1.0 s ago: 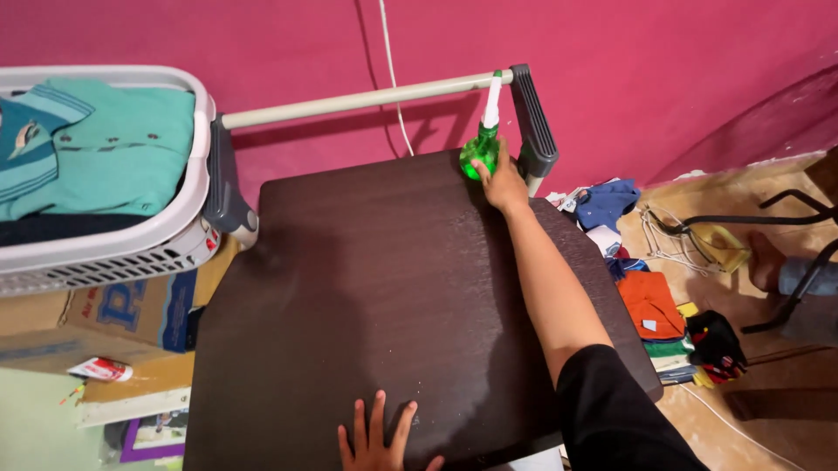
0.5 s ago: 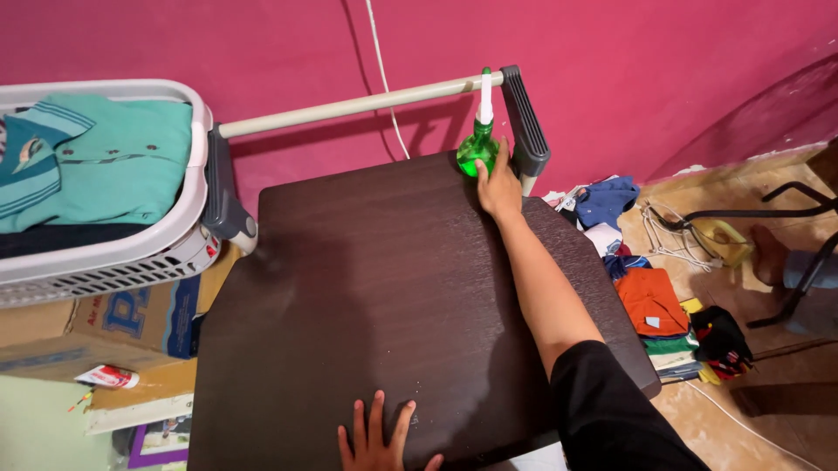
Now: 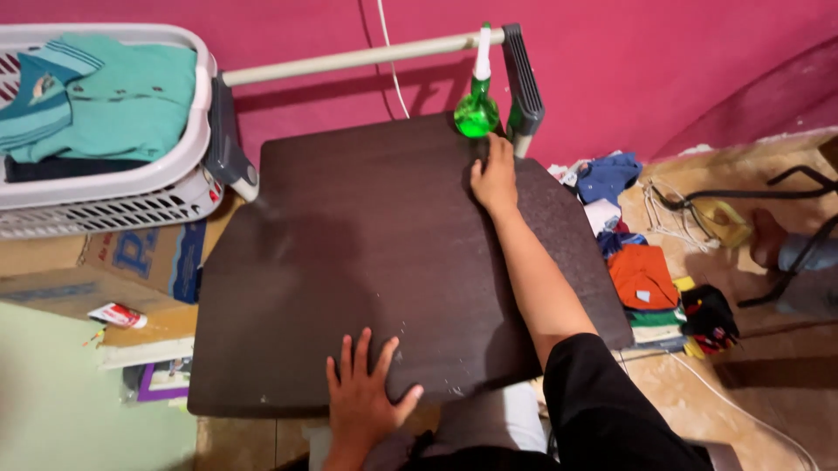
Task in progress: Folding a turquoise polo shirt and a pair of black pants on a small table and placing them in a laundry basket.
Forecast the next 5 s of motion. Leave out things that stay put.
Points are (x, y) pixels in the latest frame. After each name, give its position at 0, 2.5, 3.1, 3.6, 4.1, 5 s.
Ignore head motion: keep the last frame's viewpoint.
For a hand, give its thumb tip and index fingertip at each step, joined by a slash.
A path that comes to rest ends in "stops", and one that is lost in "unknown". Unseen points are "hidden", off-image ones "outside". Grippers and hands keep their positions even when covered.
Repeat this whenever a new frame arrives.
black pants: hidden (540, 227) (546, 202) (710, 178) (452, 393) (403, 378)
right hand: (479, 162)/(487, 132) (542, 258)/(539, 267) (600, 206)/(599, 209) (685, 194)/(661, 184) outside (448, 390)/(460, 361)

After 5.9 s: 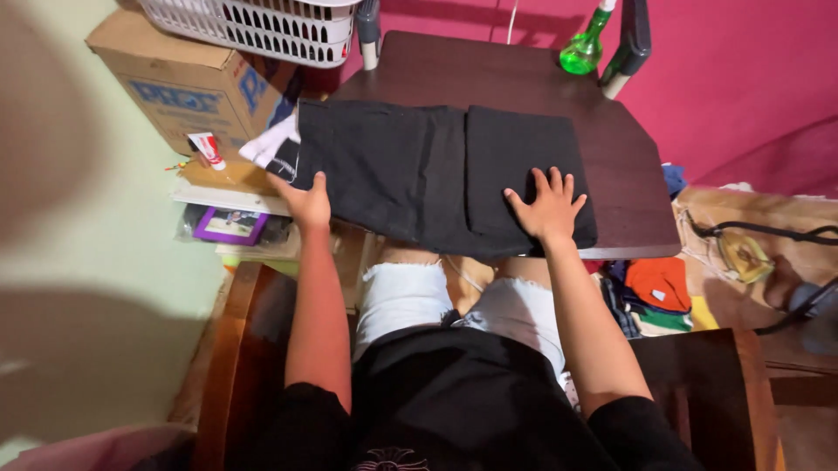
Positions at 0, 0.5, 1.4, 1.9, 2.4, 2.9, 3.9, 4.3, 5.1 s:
black pants: (426, 175) (432, 172) (467, 175) (471, 176) (483, 182) (485, 163) (483, 173) (479, 168) (477, 168)
left hand: (320, 169)/(267, 169) (384, 188)/(364, 166) (378, 182)/(358, 160) (344, 166)/(318, 150) (305, 183)/(273, 194) (207, 154)/(165, 160) (329, 221)/(320, 170) (335, 191)/(330, 178) (330, 178)/(318, 164)
right hand: (507, 191)/(532, 171) (486, 203)/(479, 179) (593, 208)/(609, 193) (657, 185)/(663, 178) (705, 145)/(715, 138) outside (627, 209)/(654, 191) (622, 204)/(636, 203) (618, 202)/(631, 202)

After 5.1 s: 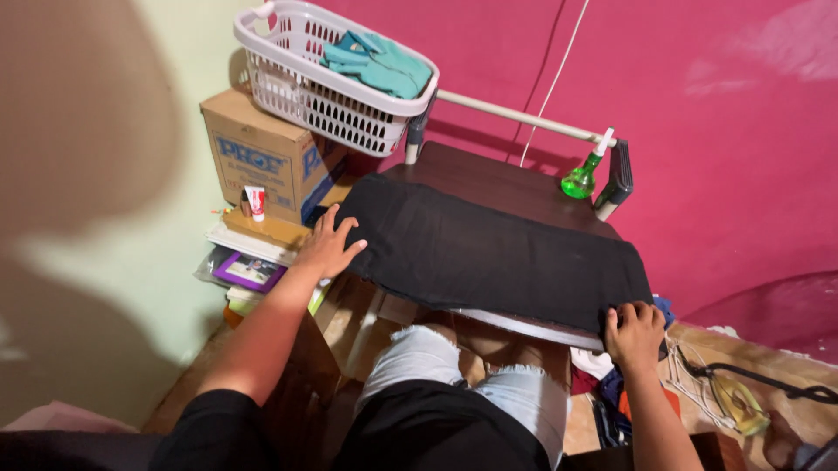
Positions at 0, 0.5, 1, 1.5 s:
left hand: (365, 239)/(357, 227) (359, 243)/(351, 243) stops
right hand: (608, 308)/(620, 310) (613, 309)/(635, 300) (618, 308)/(639, 301) (614, 310)/(624, 312)

